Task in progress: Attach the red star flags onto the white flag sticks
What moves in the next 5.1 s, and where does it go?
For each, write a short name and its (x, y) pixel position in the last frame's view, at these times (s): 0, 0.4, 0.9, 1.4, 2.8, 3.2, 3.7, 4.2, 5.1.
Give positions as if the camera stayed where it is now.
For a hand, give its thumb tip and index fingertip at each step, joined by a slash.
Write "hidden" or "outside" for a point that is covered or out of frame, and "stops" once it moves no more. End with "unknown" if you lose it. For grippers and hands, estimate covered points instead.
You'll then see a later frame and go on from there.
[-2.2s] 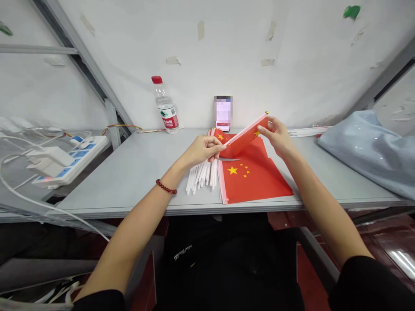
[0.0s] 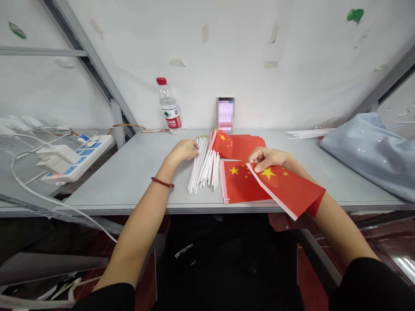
red star flag: (289, 190) (270, 184) (252, 176) (258, 181) stops
red star flag: (240, 145) (240, 145) (240, 145) (240, 145) (252, 142) (281, 134) (258, 171) (285, 196) (281, 188)
white flag stick: hidden hidden hidden hidden (245, 135) (264, 130) (244, 141) (233, 155) (198, 164)
left hand: (198, 156)/(199, 152) (213, 144)/(212, 138) (223, 156)/(228, 150) (201, 143)/(203, 147) (227, 151)/(225, 150) (224, 154)/(227, 151) (228, 171)/(236, 144) (219, 135)/(223, 131) (199, 152)/(197, 148)
right hand: (255, 173)/(262, 172) (241, 165)/(249, 167) (247, 158)/(247, 157) (252, 162)/(254, 163) (269, 120)/(270, 127) (308, 106)/(303, 115) (245, 139)/(246, 145) (252, 188)/(256, 185) (249, 173)/(256, 173)

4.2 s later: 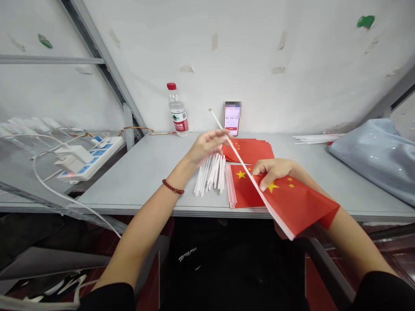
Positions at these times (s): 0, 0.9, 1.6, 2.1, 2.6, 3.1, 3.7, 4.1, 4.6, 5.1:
red star flag: (295, 203) (291, 194) (262, 174) (268, 186) (268, 186) (268, 186) (268, 186) hidden hidden hidden
white flag stick: (240, 159) (204, 166) hidden hidden hidden hidden hidden hidden hidden hidden
red star flag: (250, 150) (250, 150) (250, 150) (250, 150) (259, 151) (282, 152) (264, 184) (282, 201) (287, 196) (273, 184)
white flag stick: hidden hidden hidden hidden (250, 143) (258, 133) (252, 148) (240, 160) (213, 144) (205, 158)
left hand: (227, 139)/(231, 135) (206, 155)/(203, 150) (228, 155)/(223, 163) (220, 162)/(207, 159) (235, 158)/(225, 161) (224, 141)/(231, 137) (238, 170)/(244, 145) (240, 145)/(247, 148) (189, 123)/(190, 119) (203, 141)/(202, 134)
right hand: (260, 193)/(264, 190) (256, 178)/(264, 177) (258, 152)/(259, 155) (261, 162)/(260, 164) (260, 138)/(259, 131) (287, 122)/(291, 130) (248, 155)/(254, 160) (245, 186)/(254, 182) (261, 198)/(250, 193) (253, 177)/(255, 176)

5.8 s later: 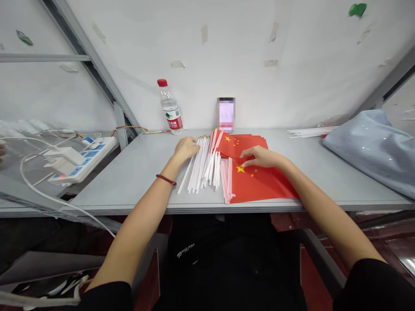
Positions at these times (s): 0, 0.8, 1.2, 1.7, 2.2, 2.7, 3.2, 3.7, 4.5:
red star flag: (243, 143) (243, 143) (249, 142) (256, 141) (276, 142) (263, 178) (284, 199) (279, 191) (252, 173)
white flag stick: hidden hidden (235, 141) (248, 132) (252, 127) (239, 150) (199, 141) (198, 166) hidden
left hand: (199, 148)/(196, 141) (216, 159)/(203, 161) (226, 154)/(220, 158) (224, 150)/(223, 150) (214, 145)/(221, 138) (227, 174)/(239, 148) (194, 130)/(195, 129) (200, 155)/(202, 156) (226, 152)/(221, 157)
right hand: (243, 166)/(242, 165) (241, 161)/(240, 160) (257, 128)/(261, 119) (277, 115)/(276, 121) (294, 108)/(290, 120) (238, 147)/(245, 155) (244, 185)/(251, 185) (239, 170)/(249, 172) (240, 150)/(243, 154)

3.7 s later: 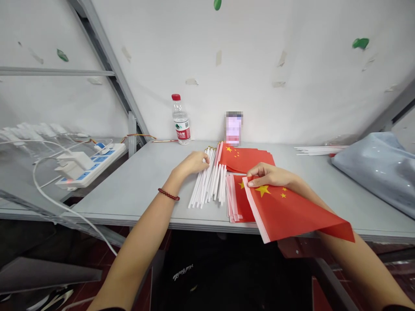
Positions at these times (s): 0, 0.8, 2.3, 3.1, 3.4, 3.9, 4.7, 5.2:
red star flag: (292, 213) (262, 190) (265, 198) (265, 198) (265, 198) hidden hidden hidden
red star flag: (246, 158) (246, 158) (254, 154) (272, 171) (271, 202) (288, 215) (284, 205) (271, 197)
white flag stick: hidden hidden (245, 148) (253, 150) (242, 162) (232, 170) (205, 176) hidden
left hand: (207, 167)/(209, 168) (234, 166)/(229, 170) (233, 164)/(228, 169) (230, 163)/(237, 154) (241, 184)/(249, 165) (229, 154)/(227, 152) (209, 163)/(213, 161) (239, 170)/(235, 176)
right hand: (248, 186)/(258, 189) (248, 165)/(251, 169) (266, 144)/(270, 132) (267, 148)/(269, 153) (240, 171)/(253, 176) (245, 198)/(257, 196) (248, 183)/(265, 179) (242, 176)/(254, 178)

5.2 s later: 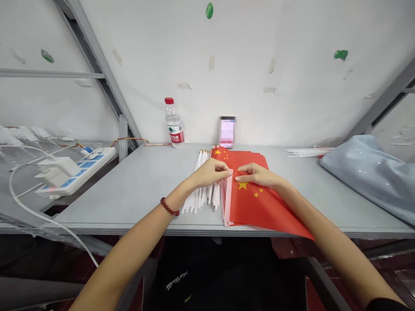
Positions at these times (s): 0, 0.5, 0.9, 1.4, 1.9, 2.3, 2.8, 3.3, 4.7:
red star flag: (241, 158) (241, 158) (241, 158) (241, 158) (244, 160) (247, 160) (274, 162) (275, 169) (286, 222)
white flag stick: hidden hidden hidden hidden (236, 154) (244, 151) (254, 146) (251, 150) (198, 175)
left hand: (233, 174)/(229, 180) (212, 167)/(205, 172) (208, 175)/(200, 177) (210, 170)/(198, 170) (226, 163)/(219, 166) (228, 164)/(225, 167) (223, 160)/(225, 162) (220, 163)/(227, 157) (203, 162)/(206, 162)
right hand: (236, 179)/(248, 181) (254, 178)/(256, 180) (255, 173)/(251, 176) (252, 170)/(249, 171) (252, 152)/(258, 139) (268, 143)/(267, 144) (291, 135)/(290, 137) (279, 141)/(281, 146) (247, 202)/(260, 194)

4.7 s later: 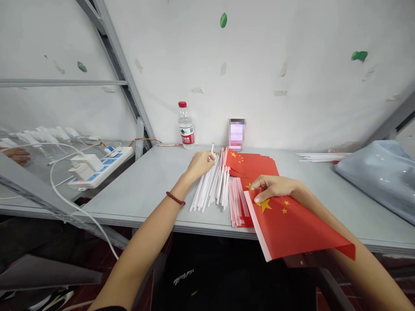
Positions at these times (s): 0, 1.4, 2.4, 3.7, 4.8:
red star flag: (295, 226) (272, 201) (272, 201) (272, 201) hidden
red star flag: (253, 164) (253, 164) (275, 166) (314, 241) (272, 220)
white flag stick: hidden hidden (264, 153) (219, 161) hidden
left hand: (212, 163)/(215, 163) (226, 173)/(215, 178) (233, 168)/(239, 164) (220, 151)/(218, 151) (240, 183)/(237, 187)
right hand: (255, 203)/(268, 197) (272, 177)/(267, 181) (301, 135)/(300, 148) (267, 222)/(269, 218) (239, 193)/(253, 191)

